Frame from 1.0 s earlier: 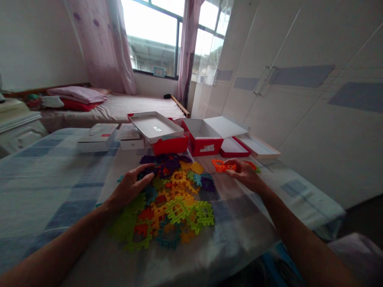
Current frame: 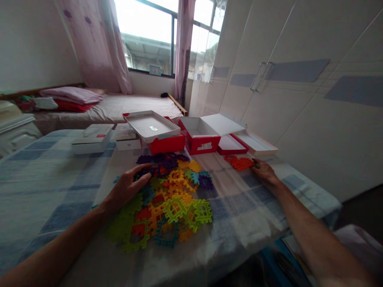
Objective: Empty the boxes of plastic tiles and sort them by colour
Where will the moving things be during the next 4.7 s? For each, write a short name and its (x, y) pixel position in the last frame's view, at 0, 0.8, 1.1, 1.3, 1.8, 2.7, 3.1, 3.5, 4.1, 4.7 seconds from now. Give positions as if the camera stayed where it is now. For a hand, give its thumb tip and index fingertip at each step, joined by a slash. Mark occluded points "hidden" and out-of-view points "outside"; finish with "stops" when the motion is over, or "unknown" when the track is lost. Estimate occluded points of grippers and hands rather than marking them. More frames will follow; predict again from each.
small green tile: (256, 165) (259, 172) (263, 178) (267, 184) stops
lime green square lattice tiles: (189, 210) (189, 210) (189, 210) (189, 210) (180, 191) (211, 210) (198, 212) (192, 223) (199, 214) (239, 182)
right hand: (253, 167)/(252, 160) (248, 173)/(255, 167) (234, 163)/(239, 158) (204, 170)/(201, 163) (182, 194)/(176, 192) (214, 207)/(212, 205) (197, 213)/(196, 205) (195, 225)/(191, 221) (199, 224)/(200, 217) (240, 179)/(243, 170)

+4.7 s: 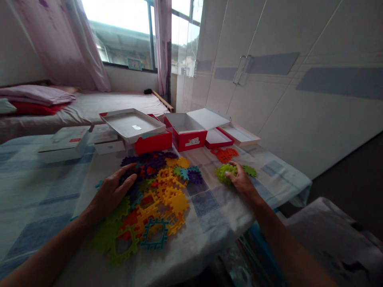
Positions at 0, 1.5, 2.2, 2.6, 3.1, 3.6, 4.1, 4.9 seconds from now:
small lime green toothed tile: hidden (183, 166) (129, 197) (201, 167) (257, 168) (255, 169) stops
left hand: (137, 175)/(137, 165) (107, 160)/(120, 158) (100, 160)/(115, 163) (103, 160)/(115, 163) (100, 162)/(106, 166) (106, 163)/(117, 165) stops
right hand: (227, 170)/(229, 162) (186, 162)/(184, 164) (125, 203)/(123, 205) (202, 164)/(200, 166) (264, 171)/(258, 165) (235, 167)/(231, 160) (163, 183)/(162, 169) (163, 181)/(164, 175)

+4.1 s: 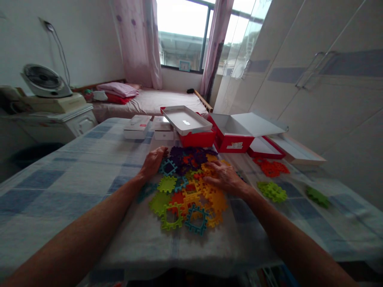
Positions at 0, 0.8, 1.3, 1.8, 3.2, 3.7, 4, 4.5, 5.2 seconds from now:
bunch of lime green tiles: (167, 184) (167, 184) (167, 184) (163, 175) (160, 211) (158, 208) (182, 173) (286, 178) (289, 188)
right hand: (205, 177)/(204, 164) (206, 176)/(206, 171) (182, 192)/(176, 185) (170, 179)/(171, 180) (165, 212)/(158, 202) (165, 211)/(161, 204) (183, 176)/(184, 157) (283, 178)/(284, 166) (269, 173)/(268, 164)

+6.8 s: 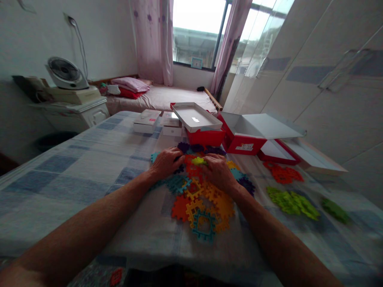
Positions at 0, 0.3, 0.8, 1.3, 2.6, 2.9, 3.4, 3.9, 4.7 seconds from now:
lime green toothed tile: (199, 161) (236, 157) (288, 197) (280, 196) stops
lime green window tile: hidden hidden hidden hidden (209, 162) (210, 161) (209, 161) (210, 158) (304, 215)
right hand: (202, 164)/(201, 166) (239, 158)/(236, 157) (298, 196)/(291, 188) (231, 170)/(228, 160) (205, 164)/(210, 161) (206, 159)/(207, 161) (205, 164)/(207, 155) (210, 157)/(207, 158) (301, 209)/(293, 202)

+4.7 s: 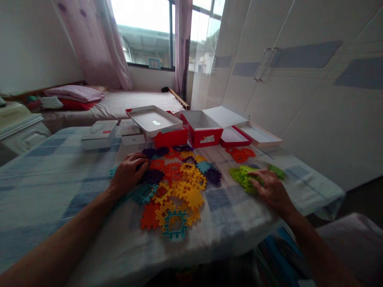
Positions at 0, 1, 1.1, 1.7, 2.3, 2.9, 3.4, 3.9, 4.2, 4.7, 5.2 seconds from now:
teal square frame tile: (175, 224) (175, 224) (175, 224) (175, 224) (161, 184) (169, 192) (157, 187) (168, 181) (172, 173) (144, 190) (146, 196)
left hand: (148, 163)/(150, 162) (128, 156)/(133, 159) (129, 155)/(133, 160) (128, 156)/(132, 161) (128, 156)/(132, 161) (128, 156)/(132, 162) (128, 156)/(132, 162) (129, 156)/(132, 161) (129, 157)/(132, 161) (127, 155)/(132, 162) (122, 153)/(128, 155)
right hand: (253, 180)/(249, 176) (160, 167)/(155, 164) (168, 161)/(164, 155) (175, 161)/(171, 159) (170, 194)/(165, 185) (171, 199)/(166, 185) (159, 182)/(162, 182) (170, 178)/(168, 177) (176, 171)/(172, 168) (145, 189)/(141, 190) (146, 193)/(141, 190)

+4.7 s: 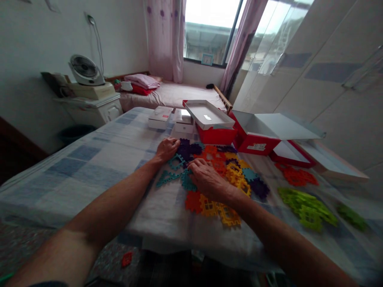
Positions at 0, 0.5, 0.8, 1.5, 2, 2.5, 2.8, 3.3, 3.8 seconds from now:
teal square frame tile: (190, 175) (189, 181) (192, 178) (192, 179) (193, 179) (184, 174) (177, 178) (184, 179) (172, 186)
left hand: (179, 140)/(180, 148) (175, 137)/(178, 141) (175, 137)/(178, 141) (176, 138)/(179, 143) (163, 131)/(170, 133) stops
right hand: (192, 175)/(188, 174) (191, 178)/(186, 174) (195, 174)/(189, 171) (195, 174)/(188, 172) (194, 173)/(187, 174) (190, 170)/(182, 168) (180, 176)/(172, 174) (187, 174)/(183, 175) (172, 184)/(167, 175)

